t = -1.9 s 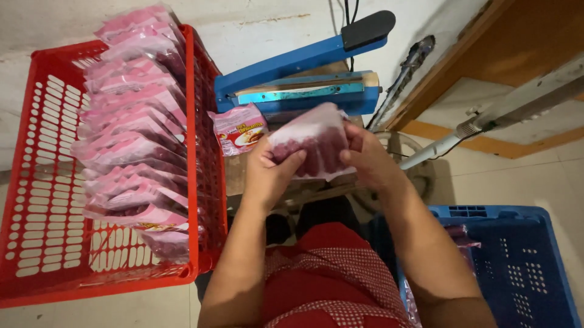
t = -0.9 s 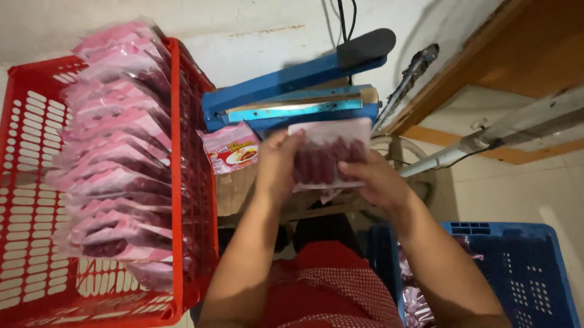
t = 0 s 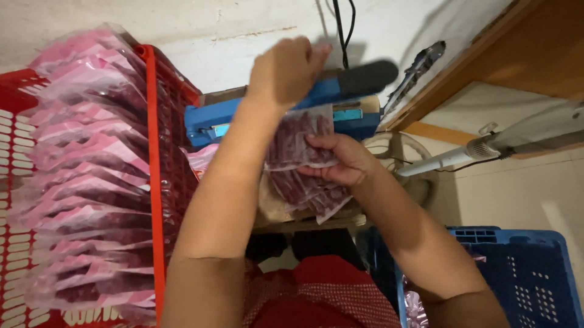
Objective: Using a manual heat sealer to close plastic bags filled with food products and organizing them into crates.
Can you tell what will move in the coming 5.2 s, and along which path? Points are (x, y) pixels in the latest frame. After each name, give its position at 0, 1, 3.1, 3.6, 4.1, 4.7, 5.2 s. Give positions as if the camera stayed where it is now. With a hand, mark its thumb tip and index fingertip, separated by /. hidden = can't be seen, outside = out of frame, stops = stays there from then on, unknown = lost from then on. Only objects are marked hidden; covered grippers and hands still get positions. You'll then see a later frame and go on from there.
blue manual heat sealer: (290, 105) (296, 112) (305, 173) stops
pink bag of sausages: (301, 137) (303, 139) (252, 190) (258, 206) stops
pink bag of sausages: (201, 159) (201, 159) (201, 159) (206, 185) (215, 223) (297, 224) (304, 231)
left hand: (327, 47)/(307, 66) (331, 63)/(312, 75) unknown
right hand: (308, 140)/(301, 136) (307, 130)/(302, 134) (254, 199)/(253, 178) (228, 151)/(232, 142) (212, 167)/(228, 176) (304, 168)/(301, 158) (303, 180)/(312, 158)

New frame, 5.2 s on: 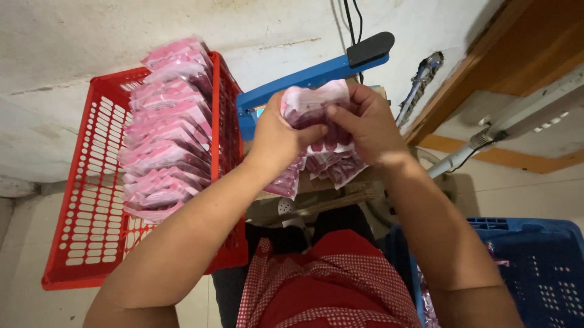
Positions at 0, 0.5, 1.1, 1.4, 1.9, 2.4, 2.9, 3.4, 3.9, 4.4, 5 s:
blue manual heat sealer: (315, 84) (315, 84) (315, 84) (315, 84) (315, 84) (315, 84) (313, 78) (311, 88) (311, 96) (317, 87) (311, 102)
pink bag of sausages: (318, 116) (331, 116) (348, 111) (353, 120) (334, 130) (316, 120) (315, 123) (318, 131) (318, 134) (316, 125) (320, 133)
left hand: (336, 132)/(307, 92) (322, 109)/(320, 100) (346, 111)/(330, 88) (337, 104)/(334, 102) (313, 112)/(315, 105) (283, 79)/(291, 84) (331, 50)/(317, 62) (329, 72)/(323, 84) (329, 73)/(323, 85) (330, 61)/(321, 54) (330, 73)/(326, 79)
right hand: (318, 110)/(325, 99) (354, 87)/(357, 86) (377, 83)/(376, 82) (379, 119)/(377, 73) (336, 143)/(334, 125) (322, 125)/(318, 120) stops

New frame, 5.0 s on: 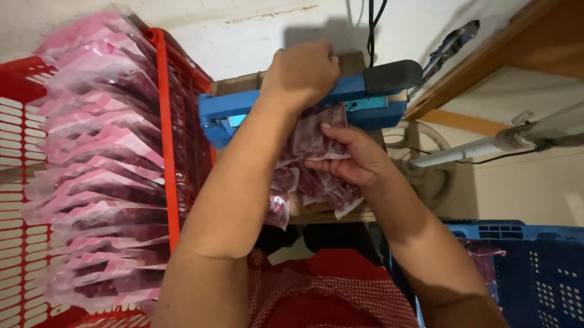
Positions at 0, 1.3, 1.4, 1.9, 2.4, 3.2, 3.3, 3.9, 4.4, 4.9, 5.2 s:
pink bag of sausages: (317, 134) (297, 125) (283, 139) (276, 175) (284, 164) stops
bunch of pink sausage bags: hidden hidden hidden hidden (112, 241) (107, 245) (100, 250) outside (146, 142) (239, 159) (227, 169)
left hand: (332, 57)/(324, 61) outside outside (51, 284)/(25, 251) (100, 243)/(70, 189) (71, 237)/(77, 228) (57, 244)/(69, 229) outside (59, 150)/(48, 138) (217, 146)/(216, 138) (191, 175)/(185, 158)
right hand: (323, 128)/(312, 127) (292, 142)/(296, 131) (281, 158)/(287, 142) (255, 198)/(250, 176) (310, 231)/(306, 217) (313, 245)/(309, 235) (315, 242)/(310, 234) (283, 265)/(275, 254) (270, 242)/(288, 185) (252, 195)/(266, 157) (249, 190)/(256, 164)

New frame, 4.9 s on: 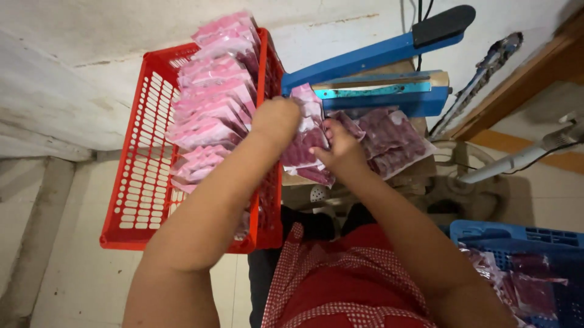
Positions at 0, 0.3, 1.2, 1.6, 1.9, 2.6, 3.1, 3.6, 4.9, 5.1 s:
blue manual heat sealer: (367, 77) (367, 77) (367, 77) (367, 77) (367, 77) (367, 77) (371, 64) (364, 81) (367, 77) (366, 75)
bunch of pink sausage bags: (303, 129) (295, 129) (291, 116) stops
pink bag of sausages: hidden hidden (343, 172) (389, 161) (428, 154) (380, 86) (371, 89) (374, 92) stops
left hand: (289, 113)/(290, 108) (280, 111)/(276, 102) (322, 170)/(312, 153) (351, 158)/(343, 155) (396, 151)/(388, 147) (336, 90)/(329, 86) (393, 7)/(378, 17) (398, 40)/(383, 54) stops
right hand: (312, 153)/(327, 124) (308, 153)/(318, 130) (358, 156)/(352, 147) (421, 142)/(412, 130) (415, 180)/(410, 151) (377, 92)/(375, 99) (373, 104)/(368, 99) stops

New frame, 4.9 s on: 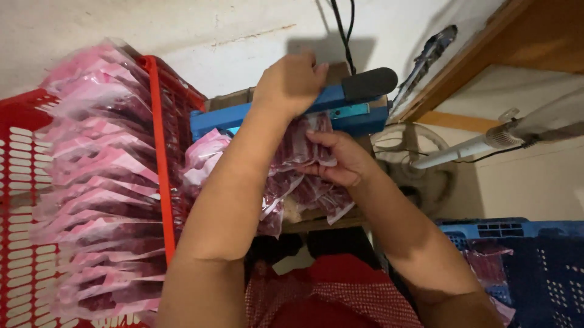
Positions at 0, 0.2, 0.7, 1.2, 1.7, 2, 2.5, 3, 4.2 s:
blue manual heat sealer: (294, 111) (293, 110) (298, 100) stops
pink bag of sausages: (303, 141) (302, 141) (299, 143) (294, 146) (305, 200) (304, 203) hidden hidden hidden
pink bag of sausages: hidden hidden hidden hidden (208, 216) (202, 207) (191, 247) (296, 241) (296, 134)
left hand: (323, 64)/(311, 73) (321, 64)/(311, 75) (275, 12)/(302, 41) (274, 23)/(249, 43) (196, 153)/(185, 153) (179, 178)/(178, 177) (182, 230)/(140, 160) (267, 167)/(267, 160) (265, 99)/(260, 102)
right hand: (307, 135)/(299, 132) (307, 138)/(301, 132) (307, 140)/(299, 130) (302, 140)/(296, 127) (299, 168)/(298, 132) (227, 168)/(239, 161) (243, 165)/(248, 166) (318, 249)/(280, 171) (304, 130)/(303, 126)

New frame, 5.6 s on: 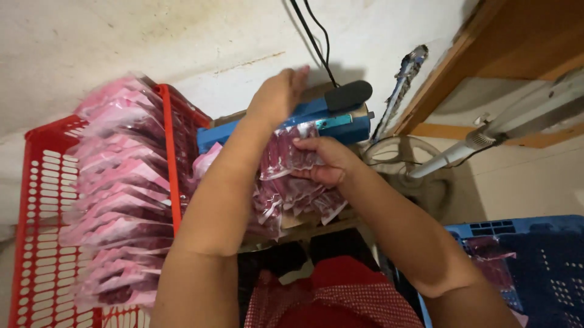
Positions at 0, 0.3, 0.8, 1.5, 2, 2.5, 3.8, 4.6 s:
blue manual heat sealer: (290, 120) (288, 112) (287, 121) (285, 121) (281, 113) stops
pink bag of sausages: (290, 150) (286, 146) (293, 149) (290, 149) (284, 146) (280, 160) hidden hidden
pink bag of sausages: hidden hidden hidden hidden hidden (215, 189) (220, 178) (266, 171)
left hand: (305, 73)/(297, 83) (264, 34)/(282, 63) (310, 71)/(296, 85) (294, 56)/(295, 79) (276, 37)/(267, 59) (221, 108)/(207, 119) (184, 183)/(153, 151) (215, 140)/(221, 139)
right hand: (293, 140)/(293, 140) (293, 144)/(293, 140) (294, 144)/(289, 139) (293, 143)/(290, 139) (291, 142)/(288, 137) (289, 158)/(287, 154) (229, 147)/(236, 145) (297, 121)/(281, 124)

